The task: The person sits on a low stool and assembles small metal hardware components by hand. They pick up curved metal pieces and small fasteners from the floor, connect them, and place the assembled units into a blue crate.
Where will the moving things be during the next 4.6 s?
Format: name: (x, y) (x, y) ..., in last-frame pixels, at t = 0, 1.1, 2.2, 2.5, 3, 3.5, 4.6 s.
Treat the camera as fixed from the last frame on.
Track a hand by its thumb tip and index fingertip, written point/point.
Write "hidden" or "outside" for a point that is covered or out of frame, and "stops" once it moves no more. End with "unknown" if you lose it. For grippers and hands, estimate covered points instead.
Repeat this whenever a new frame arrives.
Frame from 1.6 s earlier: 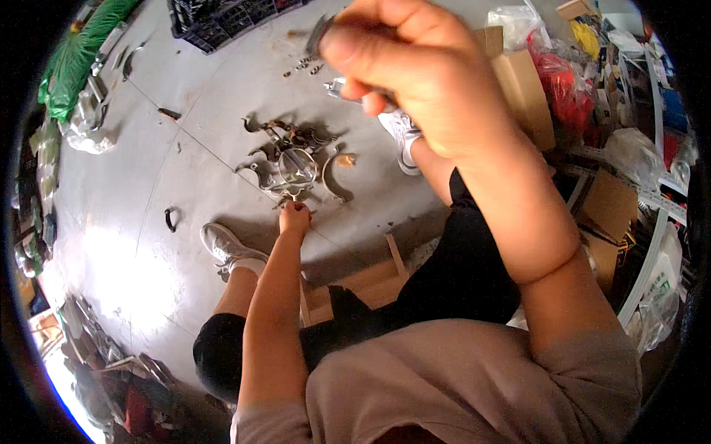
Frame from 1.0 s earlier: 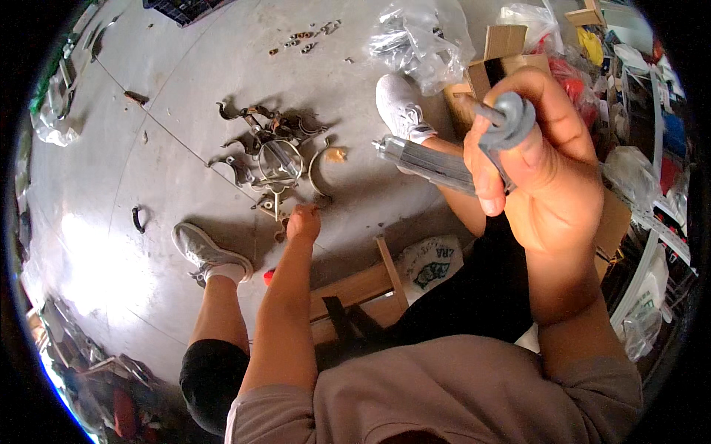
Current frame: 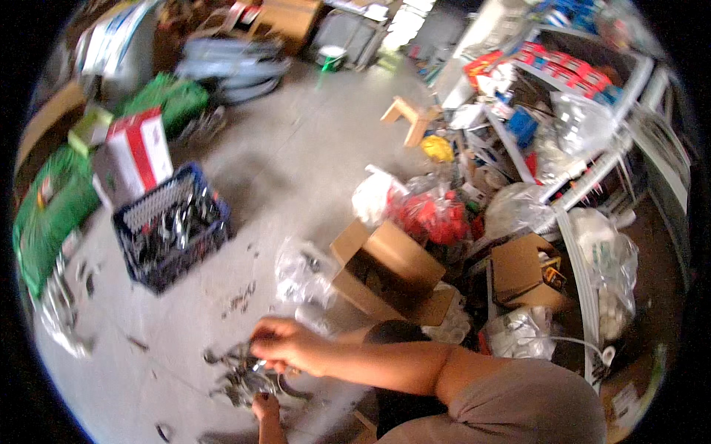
gray pipe clamp with bolt: (256, 357) (192, 393) (189, 386) (189, 385) (188, 381) (200, 381) (199, 384)
left hand: (268, 394)/(268, 394) (177, 389)/(184, 387) (176, 389)/(180, 382) (177, 389)/(179, 379) (175, 383)/(182, 380) (183, 380)/(189, 370) (179, 382)/(178, 367)
right hand: (253, 348)/(254, 347) (196, 394)/(206, 390) (192, 387)/(201, 385) (190, 384)/(200, 383) (190, 382)/(198, 382) stops

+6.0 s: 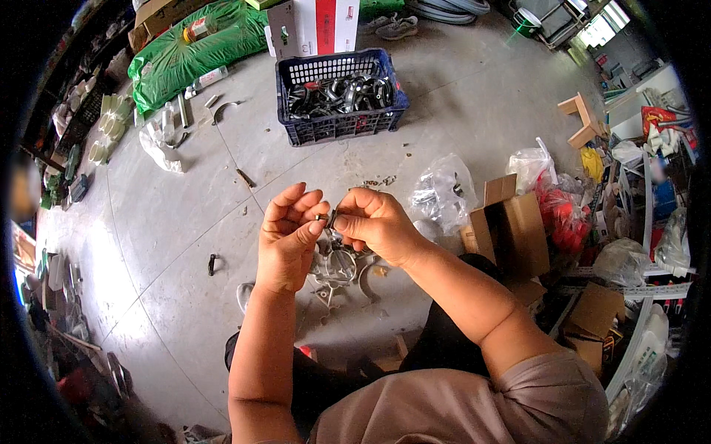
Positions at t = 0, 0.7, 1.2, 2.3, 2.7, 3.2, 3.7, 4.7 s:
left hand: (308, 217)/(303, 195) (312, 213)/(308, 199) (298, 212)/(303, 198) (310, 209)/(309, 197) (308, 211)/(307, 196) (310, 215)/(309, 193) (305, 211)/(306, 193) (281, 209)/(276, 191)
right hand: (334, 221)/(336, 221) (330, 222)/(336, 224) (327, 225)/(334, 227) (329, 227)/(337, 229) (329, 225)/(332, 225) (328, 222)/(334, 223) (332, 211)/(335, 215) (332, 200)/(331, 200)

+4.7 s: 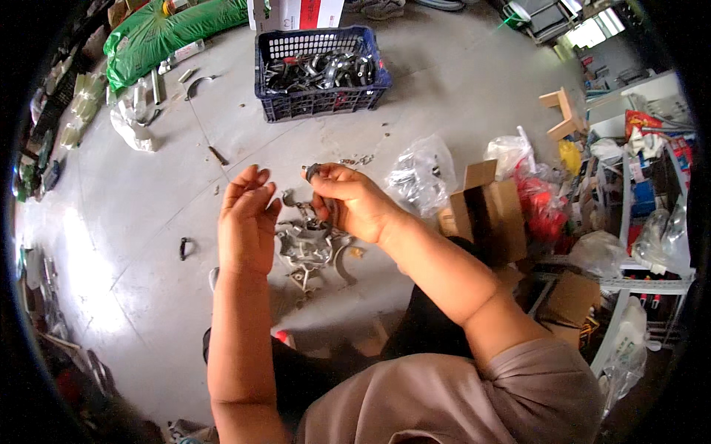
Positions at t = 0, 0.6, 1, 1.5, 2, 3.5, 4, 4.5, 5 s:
large silver half clamp with threaded boss: hidden (302, 233) (302, 233) (302, 222) (303, 187) (280, 233) (284, 234) (232, 240) (224, 248)
large whitish ring clamp: (313, 244) (313, 244) (313, 244) (313, 244) (313, 244) (313, 244) (313, 244) (313, 244) (309, 226)
left hand: (260, 190)/(253, 169) (181, 221)/(181, 207) (179, 243)/(184, 224) (207, 251)/(213, 237) (246, 248)/(250, 243) (307, 246)/(308, 242) (290, 250)/(297, 252) (231, 243)/(242, 232) (228, 245)/(239, 232)
right hand: (316, 179)/(314, 180) (315, 60)/(320, 47) (322, 181)/(316, 171) (313, 214)/(314, 210) (338, 208)/(337, 202) (332, 267)/(328, 259) (338, 286)/(328, 273) (351, 237)/(350, 233) (335, 217)/(334, 220)

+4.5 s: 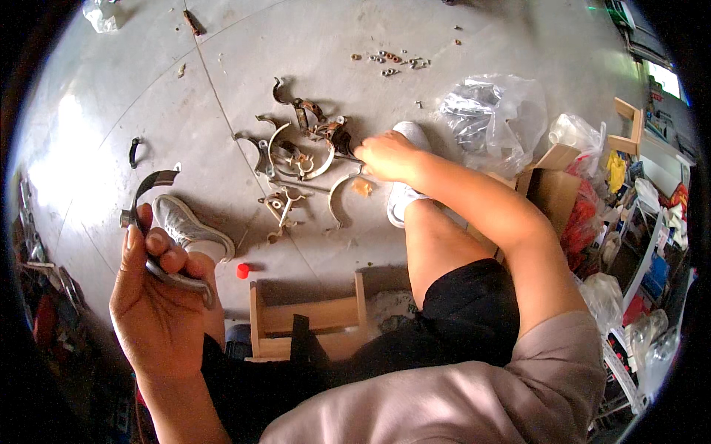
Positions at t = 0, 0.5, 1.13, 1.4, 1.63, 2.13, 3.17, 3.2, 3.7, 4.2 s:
large silver half clamp with threaded boss: (136, 218) (128, 224) (135, 225) (125, 228) (123, 228) (129, 220) (111, 240) (111, 240) (138, 229) (213, 223)
silver curved half clamp: (259, 152) (259, 152) (259, 152) (259, 152) (259, 152) (259, 152) (241, 146) (242, 141) (274, 141) (293, 158)
large whitish ring clamp: (301, 152) (304, 137) (305, 143) stops
left hand: (127, 236)/(147, 204) (120, 244)/(140, 208) (124, 246)/(144, 212) (117, 247)/(135, 214) (120, 244)/(138, 215) (130, 237)/(150, 208) (101, 257)/(113, 229) (101, 257)/(114, 230) (132, 241)/(146, 222) (221, 230)/(223, 211)
right hand: (365, 170)/(364, 162) (349, 135)/(347, 138) (365, 159)/(348, 168) (318, 296)/(308, 290) (289, 362)/(280, 356) (284, 364)/(279, 357) (246, 156)/(238, 149) (246, 150)/(240, 143) (282, 131)/(276, 121) (304, 128)/(299, 122)

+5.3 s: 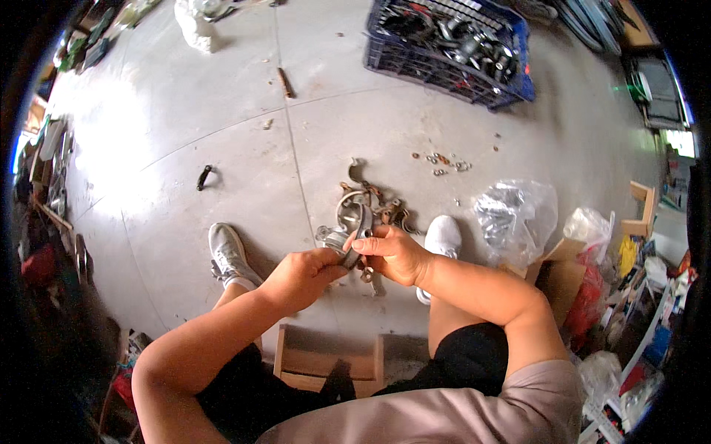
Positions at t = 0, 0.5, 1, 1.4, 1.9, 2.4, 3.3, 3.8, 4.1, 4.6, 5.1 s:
large silver half clamp with threaded boss: (337, 246) (304, 215) (287, 208) (335, 183) hidden hidden hidden hidden hidden hidden hidden
silver curved half clamp: (360, 233) (315, 219) (304, 203) (364, 179) (359, 191) (359, 184) (362, 190) (375, 177) (389, 177) hidden hidden
small dark pipe clamp: (204, 178) (204, 178) (203, 177) (291, 200) (329, 221) (341, 209) (345, 220) (348, 228) (354, 225) (493, 229) (524, 218)
left hand: (339, 275)/(335, 269) (224, 213)/(222, 216) (211, 185)/(207, 183) (289, 229)/(293, 210) (317, 250)/(324, 237) (315, 223)/(328, 210) (300, 228)/(321, 215) (314, 235)/(318, 212) (313, 237)/(316, 219) (491, 227)/(492, 223) (500, 197)/(496, 192)
right hand: (357, 243)/(350, 248) (304, 210)/(310, 213) (296, 195)/(298, 199) (346, 181)/(350, 180) (348, 207)/(355, 209) (362, 198)/(360, 204) (364, 196)/(361, 207) (362, 213)/(363, 190) (381, 208)/(378, 188) (435, 207)/(430, 204) (449, 208)/(446, 199)

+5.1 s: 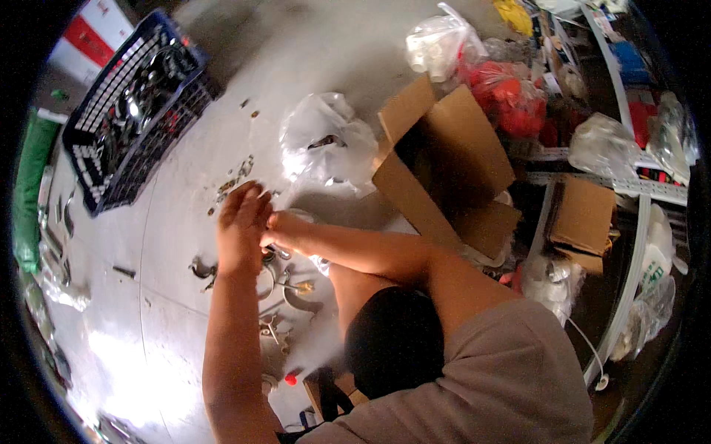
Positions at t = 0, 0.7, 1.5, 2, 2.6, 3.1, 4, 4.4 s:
large silver half clamp with threaded boss: hidden (226, 283) (96, 195) hidden hidden hidden hidden hidden
silver curved half clamp: hidden (225, 261) (93, 176) hidden hidden hidden hidden hidden
rusty brown pipe clamp: hidden hidden (247, 262) (247, 262) (247, 262) (250, 271) (252, 283) (248, 285)
left hand: (252, 193)/(254, 184) (218, 286)/(227, 271) (181, 313)/(187, 304) (214, 324)/(218, 321) (300, 336)/(297, 331) (304, 336)/(302, 330) (300, 324)/(300, 319) (298, 323)/(298, 317)
right hand: (248, 239)/(243, 231) (248, 284)/(235, 276) (95, 194)/(92, 171) (279, 188)/(278, 182) (279, 267)/(274, 268) (260, 265)/(252, 255) (257, 285)/(263, 287) (257, 290)/(264, 288)

